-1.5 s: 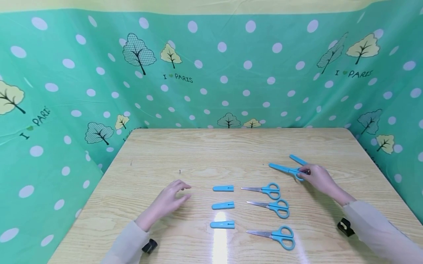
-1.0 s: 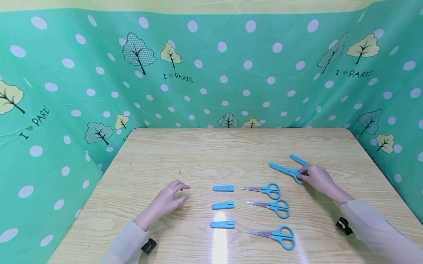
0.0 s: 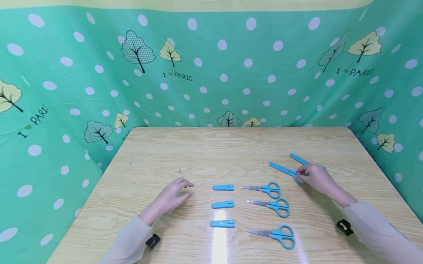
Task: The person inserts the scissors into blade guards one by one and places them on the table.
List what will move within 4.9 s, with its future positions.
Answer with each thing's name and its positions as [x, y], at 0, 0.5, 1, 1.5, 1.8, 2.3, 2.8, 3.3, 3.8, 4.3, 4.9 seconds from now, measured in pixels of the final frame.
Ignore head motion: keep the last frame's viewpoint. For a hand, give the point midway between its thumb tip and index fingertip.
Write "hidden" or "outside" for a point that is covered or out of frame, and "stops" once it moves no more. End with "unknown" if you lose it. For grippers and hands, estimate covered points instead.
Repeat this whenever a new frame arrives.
left hand: [190, 191] [199, 189] [209, 189] [218, 188] [222, 189] [224, 189] [226, 191] [226, 191] [226, 191] [226, 189] [227, 187]
right hand: [296, 176] [288, 181] [281, 185] [276, 189] [274, 190] [271, 191] [271, 192] [270, 191] [270, 191] [270, 189] [272, 187]

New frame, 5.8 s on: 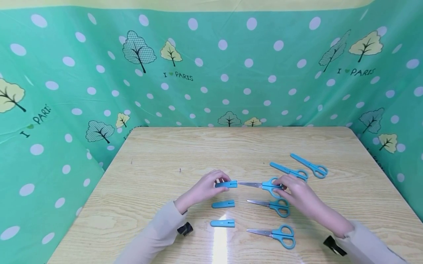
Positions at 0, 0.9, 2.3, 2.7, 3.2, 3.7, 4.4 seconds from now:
blue-handled scissors: [263, 186] [261, 189] [253, 192] [253, 192] [253, 193] stops
blue blade guard: [226, 184] [226, 187] [232, 191] [231, 192] [232, 192] [233, 193] [235, 195]
left hand: [227, 187] [228, 191] [234, 195] [234, 195] stops
right hand: [273, 191] [271, 194] [264, 196] [264, 196] [263, 197] stops

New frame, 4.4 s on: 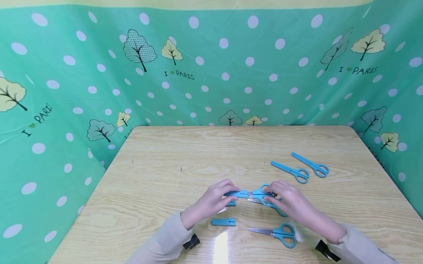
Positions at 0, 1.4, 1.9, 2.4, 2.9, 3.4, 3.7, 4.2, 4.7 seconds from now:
blue-handled scissors: [252, 194] [253, 195] [253, 194] [258, 190] [264, 186] [267, 181] [269, 179] stops
blue blade guard: [236, 194] [241, 195] [239, 193] [243, 190] [249, 183] [254, 178] [256, 177] [259, 174] [260, 174]
left hand: [237, 197] [242, 198] [241, 196] [234, 193] [225, 193] [218, 194] [215, 193] [211, 194] [207, 195]
right hand: [262, 198] [261, 199] [262, 198] [267, 196] [273, 190] [277, 185] [278, 184] stops

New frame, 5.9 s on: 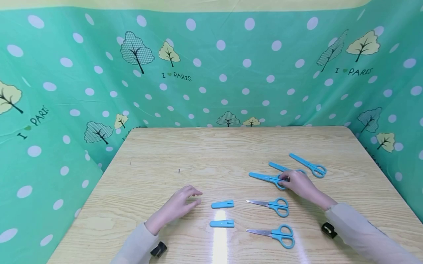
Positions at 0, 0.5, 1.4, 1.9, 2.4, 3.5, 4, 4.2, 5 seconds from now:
left hand: [198, 200] [199, 200] [204, 199] [211, 201] [219, 204] [222, 207] stops
right hand: [278, 183] [278, 184] [281, 187] [280, 194] [277, 203] [276, 209] stops

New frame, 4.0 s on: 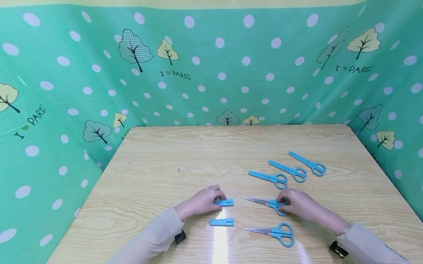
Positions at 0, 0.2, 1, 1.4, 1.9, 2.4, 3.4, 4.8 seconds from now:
blue-handled scissors: [270, 203] [269, 203] [269, 203] [269, 202] [269, 200] [268, 195] [265, 199] [261, 200]

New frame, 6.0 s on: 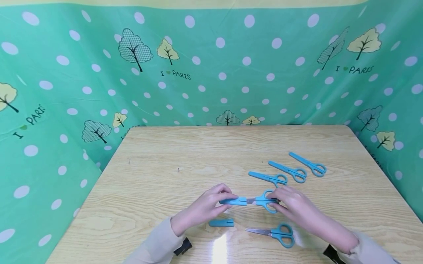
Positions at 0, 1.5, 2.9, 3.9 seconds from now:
blue-handled scissors: [256, 201] [253, 202] [250, 203] [251, 194]
blue blade guard: [233, 201] [238, 202] [237, 203] [237, 193]
left hand: [232, 205] [236, 205] [236, 206] [221, 198]
right hand: [269, 205] [262, 205] [259, 206] [259, 197]

